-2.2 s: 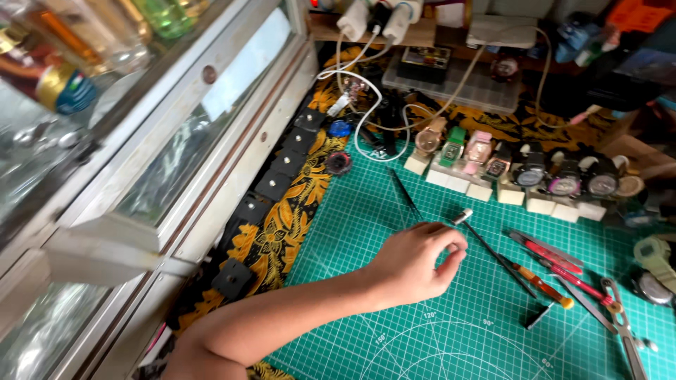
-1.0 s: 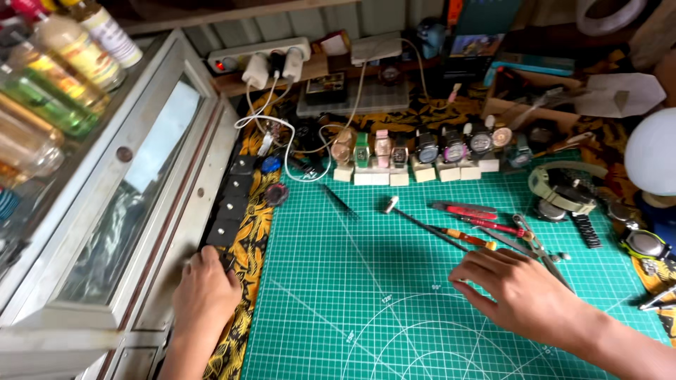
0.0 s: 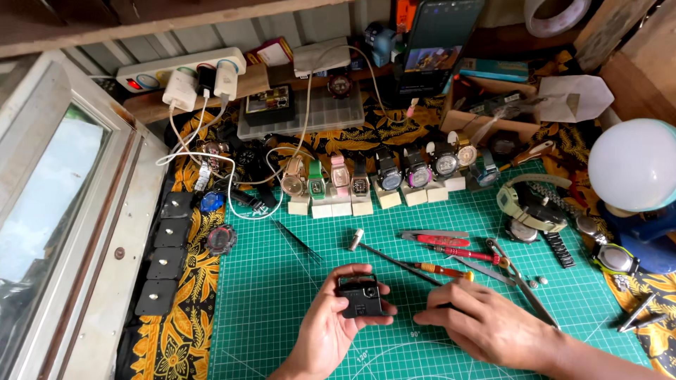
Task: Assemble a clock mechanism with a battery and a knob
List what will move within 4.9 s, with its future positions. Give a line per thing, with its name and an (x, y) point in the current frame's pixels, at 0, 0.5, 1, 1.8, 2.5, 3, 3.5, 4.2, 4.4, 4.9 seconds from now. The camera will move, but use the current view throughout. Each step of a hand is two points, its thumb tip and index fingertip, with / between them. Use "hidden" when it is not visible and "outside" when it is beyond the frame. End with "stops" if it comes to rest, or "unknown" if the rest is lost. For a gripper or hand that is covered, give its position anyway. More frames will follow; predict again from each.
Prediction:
black clock movement housing: (359, 297) (357, 301) (355, 302) (346, 302) (347, 304) (350, 301) (352, 302) (340, 291) (332, 291) (330, 292)
small black screwdriver: hidden hidden hidden hidden (393, 302) (390, 311) (393, 310) (409, 292) (413, 292) (421, 291)
left hand: (348, 298)/(369, 272) (381, 316)/(372, 273) (381, 316)/(372, 271) (353, 310)/(365, 267) (378, 318)/(368, 269) (381, 320)/(371, 265) (383, 324)/(374, 267) (367, 304)/(350, 258) (362, 302)/(341, 260) (360, 304)/(343, 261)
right hand: (442, 322)/(419, 314) (447, 318)/(416, 310) (435, 326)/(417, 317) (421, 337)/(416, 328) (402, 306)/(391, 300) (399, 319)/(387, 309) (400, 317)/(388, 312) (403, 302)/(397, 297) (408, 301)/(406, 292) (430, 280)/(432, 265)

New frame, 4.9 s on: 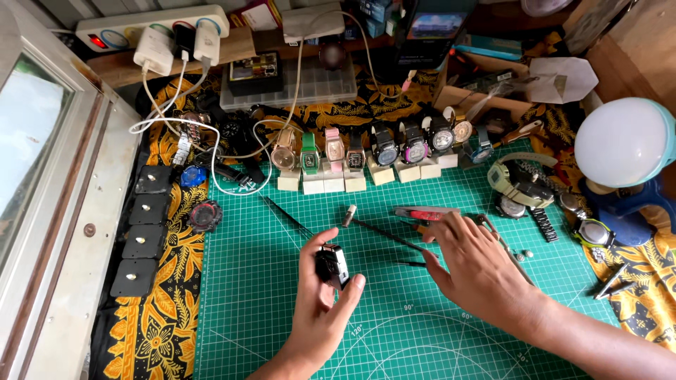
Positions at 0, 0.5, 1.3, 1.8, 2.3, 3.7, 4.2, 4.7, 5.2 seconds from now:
black clock movement housing: (332, 265) (344, 268) (348, 273) (352, 272) stops
orange-handled screwdriver: (423, 229) (421, 229) (383, 280) (387, 279) (393, 280) (368, 283) (367, 284) (371, 283) (367, 276)
left hand: (359, 278)/(341, 235) (366, 282)/(344, 225) (369, 287)/(360, 235) (372, 287)/(365, 235) (374, 288)/(370, 236) (367, 296)/(369, 240) (368, 295)/(369, 239) (367, 291)/(375, 241) (365, 293)/(376, 242)
right hand: (424, 255)/(427, 240) (431, 243)/(427, 228) (402, 291)/(371, 267) (402, 290)/(372, 274) (402, 287)/(375, 274) (400, 284)/(381, 285) (400, 293)/(383, 287) stops

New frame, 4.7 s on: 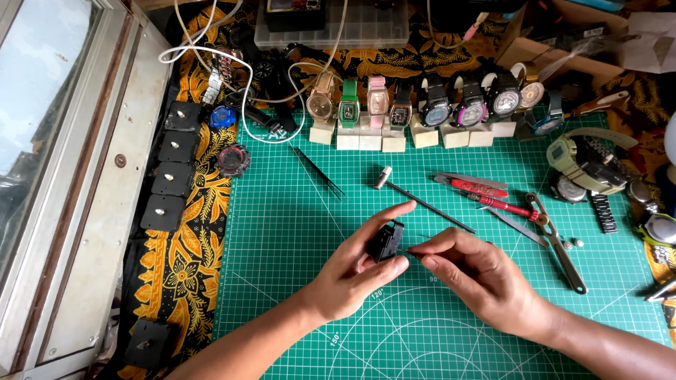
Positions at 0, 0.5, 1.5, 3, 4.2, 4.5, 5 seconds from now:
black clock movement housing: (386, 242) (388, 242) (389, 241) (407, 245) (396, 247) stops
orange-handled screwdriver: (418, 254) (415, 255) (428, 256) (435, 263) (427, 258) stops
left hand: (404, 260)/(416, 208) (399, 262)/(415, 209) (412, 261)/(404, 199) (417, 272)/(414, 216) (411, 262)/(414, 231) stops
right hand: (431, 264)/(416, 256) (432, 263)/(413, 259) (436, 264)/(422, 254) (419, 272)/(416, 265) (427, 266)/(416, 255) (425, 267)/(412, 254) (422, 272)/(412, 254)

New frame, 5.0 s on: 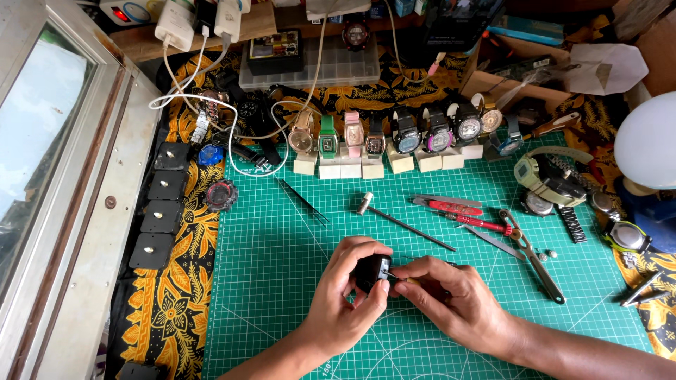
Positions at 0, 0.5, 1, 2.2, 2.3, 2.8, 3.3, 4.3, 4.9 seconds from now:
black clock movement housing: (373, 272) (364, 266) (365, 268) (381, 272) (380, 271) (395, 262) (397, 248) (387, 254) (386, 258)
black clock movement cover: hidden hidden hidden hidden hidden (345, 247) (332, 240) (323, 240) (323, 240)
orange-handled screwdriver: (405, 281) (405, 276) (402, 277) (417, 265) (418, 262) (435, 256) (435, 249) (420, 271) (418, 270)
left hand: (387, 283)/(390, 256) (375, 277)/(384, 253) (379, 280)/(386, 257) (402, 292)/(391, 254) (403, 289)/(391, 253) (370, 256)/(355, 228) (357, 253)/(346, 228) (386, 270)/(387, 261) (393, 277)/(388, 262)
right hand: (403, 291)/(393, 275) (407, 287)/(396, 275) (409, 283)/(396, 280) (402, 271)/(395, 257) (405, 265)/(395, 253) (413, 253)/(407, 245) (416, 254)/(415, 236) (411, 270)/(402, 258) (406, 278)/(397, 256)

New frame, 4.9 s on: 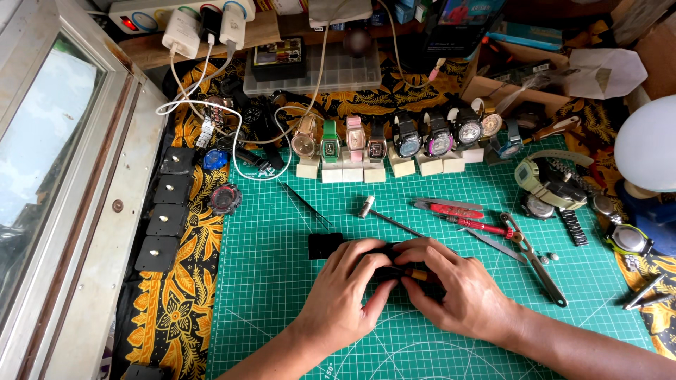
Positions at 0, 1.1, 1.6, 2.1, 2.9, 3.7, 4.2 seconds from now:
black clock movement housing: (388, 262) (360, 247) (360, 244) (353, 228) (348, 232) stops
black clock movement cover: (325, 245) (299, 237) (292, 235) stops
orange-handled screwdriver: (419, 274) (422, 253) hidden hidden hidden hidden hidden
small green gear: hidden (384, 278) (384, 278) (384, 278) (396, 271) (375, 253) (382, 272)
left hand: (395, 281)/(390, 266) (349, 245)/(351, 233) (372, 265)/(360, 232) (377, 270)/(376, 242) (392, 281)/(389, 262) (377, 267)/(378, 241) (387, 285)/(389, 270)
right hand: (408, 282)/(399, 260) (414, 259)/(406, 244) (393, 299)/(384, 269) (397, 283)/(387, 266) (407, 282)/(398, 260) (400, 281)/(398, 259) (400, 288)/(400, 269)

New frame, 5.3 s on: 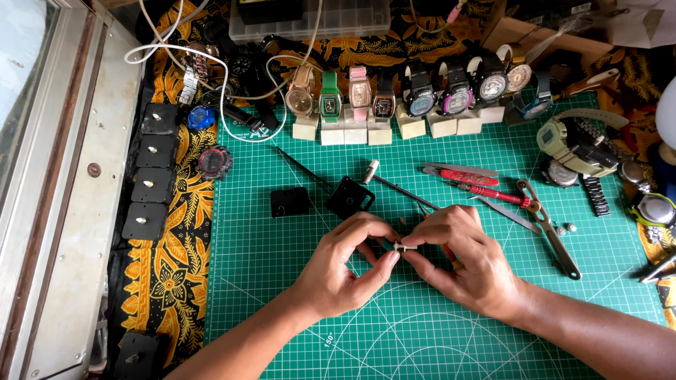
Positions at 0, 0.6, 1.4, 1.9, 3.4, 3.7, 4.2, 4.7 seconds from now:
small green gear: (396, 247) (394, 241) (398, 247) (399, 247) (404, 258) stops
left hand: (396, 258)/(400, 245) (393, 254)/(397, 238) (389, 263)/(395, 240) (389, 265)/(395, 242) (403, 269)/(404, 249) stops
right hand: (407, 261)/(407, 242) (411, 252)/(409, 231) (413, 250)/(414, 247) (417, 253)/(417, 249) (417, 264)/(415, 262) (419, 260)/(413, 262) (420, 260)/(415, 262) (416, 260)/(416, 253)

